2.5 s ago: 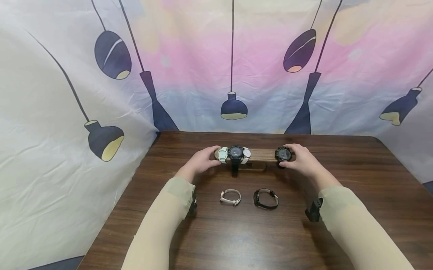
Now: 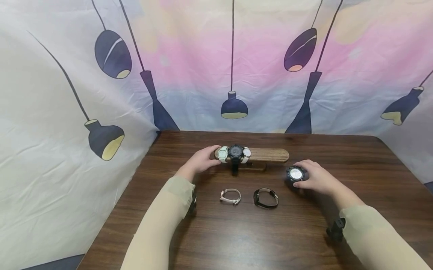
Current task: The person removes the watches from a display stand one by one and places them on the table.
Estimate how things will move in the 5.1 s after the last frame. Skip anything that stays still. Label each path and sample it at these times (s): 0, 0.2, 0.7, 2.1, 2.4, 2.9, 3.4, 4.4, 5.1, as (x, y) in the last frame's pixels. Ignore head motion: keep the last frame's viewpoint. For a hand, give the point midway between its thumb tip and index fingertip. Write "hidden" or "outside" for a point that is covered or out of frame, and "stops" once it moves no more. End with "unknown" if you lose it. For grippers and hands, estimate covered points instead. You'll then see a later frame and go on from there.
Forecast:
black round sports watch: (295, 175) (295, 176) (294, 180) (289, 181) (291, 183) (290, 184) stops
right hand: (289, 175) (289, 177) (288, 181) (281, 181) (282, 183) (280, 183) (281, 180) (284, 166) (282, 159)

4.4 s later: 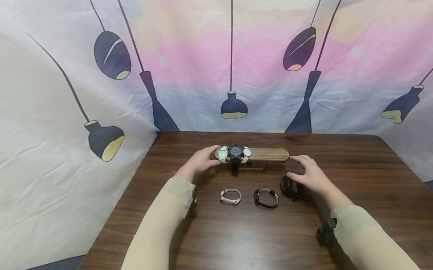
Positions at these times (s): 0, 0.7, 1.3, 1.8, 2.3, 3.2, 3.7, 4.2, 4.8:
right hand: (284, 166) (282, 159) (275, 156) (271, 153) (264, 153) (261, 153) stops

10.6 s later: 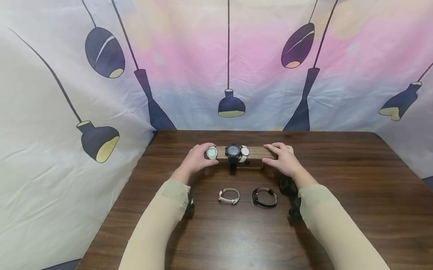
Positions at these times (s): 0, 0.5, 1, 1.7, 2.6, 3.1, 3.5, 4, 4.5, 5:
mint green digital watch: (212, 153) (208, 157) (208, 161) (210, 166) (220, 170) (228, 176) (233, 180) (237, 185) (243, 195) (251, 202)
left hand: (211, 154) (208, 157) (206, 162) (208, 166) (215, 169) (221, 174) (225, 180) (228, 185) (233, 195) (240, 202)

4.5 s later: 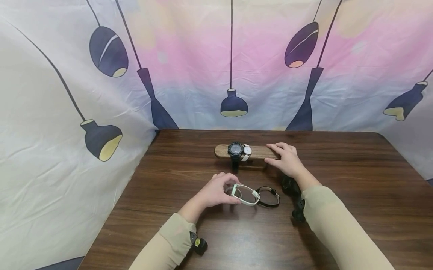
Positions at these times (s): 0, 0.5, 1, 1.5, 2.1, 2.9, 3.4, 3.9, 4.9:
mint green digital watch: (245, 194) (253, 202) (258, 209) (262, 215) (265, 217) stops
left hand: (235, 194) (243, 202) (248, 209) (253, 215) (255, 217) (255, 217) (256, 218) (257, 211) (246, 186)

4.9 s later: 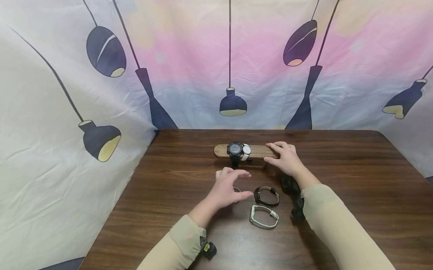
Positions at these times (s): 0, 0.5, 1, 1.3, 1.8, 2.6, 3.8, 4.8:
left hand: (246, 185) (241, 175) (234, 169) (232, 165) (229, 158) (231, 152) stops

